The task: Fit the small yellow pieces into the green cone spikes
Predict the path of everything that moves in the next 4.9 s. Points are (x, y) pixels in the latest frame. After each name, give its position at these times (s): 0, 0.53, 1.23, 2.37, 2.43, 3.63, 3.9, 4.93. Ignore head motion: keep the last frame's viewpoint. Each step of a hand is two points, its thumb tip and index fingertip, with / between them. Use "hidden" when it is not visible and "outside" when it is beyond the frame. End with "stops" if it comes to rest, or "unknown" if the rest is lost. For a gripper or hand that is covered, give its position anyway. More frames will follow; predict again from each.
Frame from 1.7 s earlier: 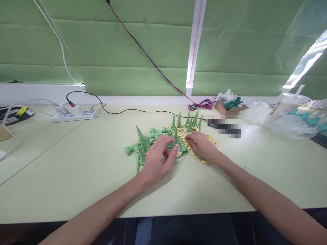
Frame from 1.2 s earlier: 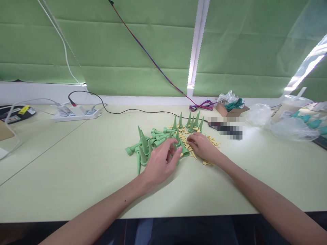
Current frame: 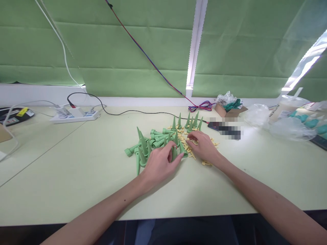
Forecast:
green cone spike: (175, 153) (174, 154) hidden (174, 160) (175, 160) (175, 151) (172, 148) (175, 157)
small yellow piece: hidden (186, 137) (185, 144) (182, 146) (182, 146) (184, 141) (184, 141) (182, 149)
left hand: (182, 154)/(177, 154) (183, 156)/(177, 153) (179, 152)/(180, 150) (175, 149)/(178, 151) (175, 149)/(178, 151) (180, 153)/(171, 162) (178, 150)/(175, 154) (173, 156)/(179, 154)
right hand: (188, 140)/(188, 140) (187, 138)/(185, 138) (189, 144)/(185, 145) (184, 148)/(181, 148) (184, 148)/(181, 148) (187, 143)/(183, 142) (187, 142)/(184, 144) (188, 146)/(187, 151)

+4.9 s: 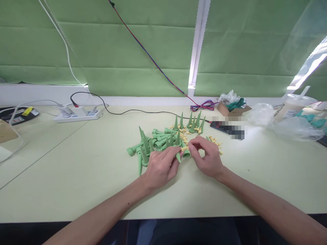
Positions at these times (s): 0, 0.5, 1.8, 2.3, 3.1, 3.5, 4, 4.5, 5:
green cone spike: (178, 157) (178, 156) (175, 152) (172, 147) (175, 147) (175, 148) stops
left hand: (175, 155)/(181, 154) (176, 156)/(180, 155) (181, 153)/(181, 152) (178, 146)/(171, 159) (181, 150)/(180, 150) (183, 151)/(178, 155) (183, 152)/(175, 161) (183, 152)/(178, 160) (183, 153)/(174, 161)
right hand: (191, 146)/(190, 150) (191, 147)/(190, 151) (190, 147)/(190, 151) (188, 147)/(185, 148) (187, 147)/(183, 147) (187, 146)/(184, 149) (186, 145)/(189, 154) (185, 144)/(193, 155) (187, 143)/(194, 156)

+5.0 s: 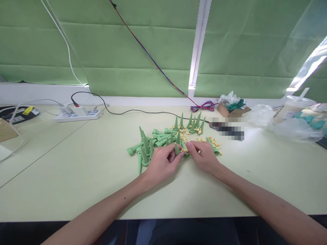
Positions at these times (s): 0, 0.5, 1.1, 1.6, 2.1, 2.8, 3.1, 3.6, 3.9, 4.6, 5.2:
left hand: (183, 153)/(174, 161) (183, 151)/(175, 160) (184, 152)/(178, 159) (181, 149)/(176, 156) (181, 148)/(173, 159) (183, 151)/(180, 155) stops
right hand: (187, 143)/(194, 156) (184, 147)/(186, 152) (187, 144)/(192, 158) (186, 147)/(183, 146) (186, 146)/(184, 149) (186, 144)/(194, 155) (186, 143)/(196, 156) (185, 147)/(184, 151) (185, 146)/(191, 155) (186, 145)/(188, 150) (186, 147)/(187, 153)

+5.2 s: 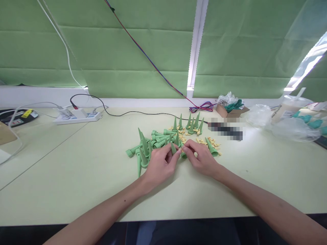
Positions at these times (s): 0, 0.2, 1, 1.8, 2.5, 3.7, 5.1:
green cone spike: (173, 149) (175, 150) (172, 147) (172, 146) (174, 150) (177, 155) (176, 154)
left hand: (180, 151)/(177, 157) (181, 152)/(179, 156) (179, 149)/(175, 157) (179, 149)/(174, 156) (177, 154)/(181, 149) (174, 157)/(181, 153) (177, 156)/(181, 153)
right hand: (184, 148)/(186, 154) (184, 147)/(191, 155) (184, 148)/(184, 154) (183, 150)/(181, 150) (183, 151)/(183, 151) (183, 152)/(182, 152) (183, 152)/(185, 155)

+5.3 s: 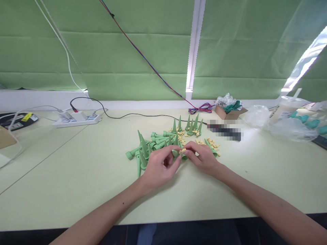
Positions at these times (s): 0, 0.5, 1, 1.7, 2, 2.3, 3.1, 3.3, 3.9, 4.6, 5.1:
green cone spike: (175, 154) (174, 153) (174, 156) (174, 158) (173, 159) (174, 158) (176, 161) (176, 163) (176, 156) (180, 163) (181, 158)
small yellow piece: (183, 151) (183, 153) (182, 155) (180, 158) (181, 159) (180, 157) (181, 158) (181, 158) (184, 156) hidden hidden
left hand: (180, 157)/(182, 152) (183, 155)/(180, 158) (183, 157)/(179, 163) (182, 158)/(179, 164) (181, 160)/(179, 165) (182, 159)/(179, 167) (180, 161)/(178, 168) (180, 162)/(178, 168) (183, 159)/(180, 163) (179, 166)/(177, 171) (181, 163)/(182, 164)
right hand: (184, 150)/(184, 154) (185, 152)/(188, 159) (184, 154)/(189, 161) (183, 156)/(189, 162) (183, 157)/(189, 163) (183, 156)/(190, 162) (182, 153)/(190, 162) (182, 152)/(191, 162) (189, 142)/(198, 153) (179, 159)/(181, 161) (183, 154)/(183, 156)

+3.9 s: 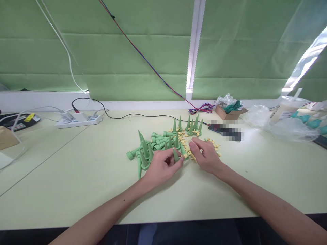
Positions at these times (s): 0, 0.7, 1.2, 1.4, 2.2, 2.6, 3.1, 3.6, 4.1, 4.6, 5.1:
green cone spike: (176, 156) (180, 163) (181, 158) (184, 157) (199, 134) (201, 135) (202, 135) (200, 135) (200, 134) (202, 128) (202, 128)
left hand: (183, 159)/(180, 164) (179, 166)/(177, 171) (181, 163)/(182, 164) (181, 163)/(184, 155) (181, 169)/(185, 170) (182, 172)/(186, 176) (182, 173)/(184, 178) (182, 174)/(184, 179) (182, 174)/(183, 180) stops
right hand: (189, 143)/(198, 153) (179, 159)/(181, 161) (183, 154)/(183, 157) (186, 149)/(188, 155) (197, 123)/(206, 129) (199, 125)/(207, 131) (200, 126)/(209, 132) (199, 126)/(208, 132) (201, 125)/(206, 127) (189, 135)/(186, 134) (186, 135)/(182, 136)

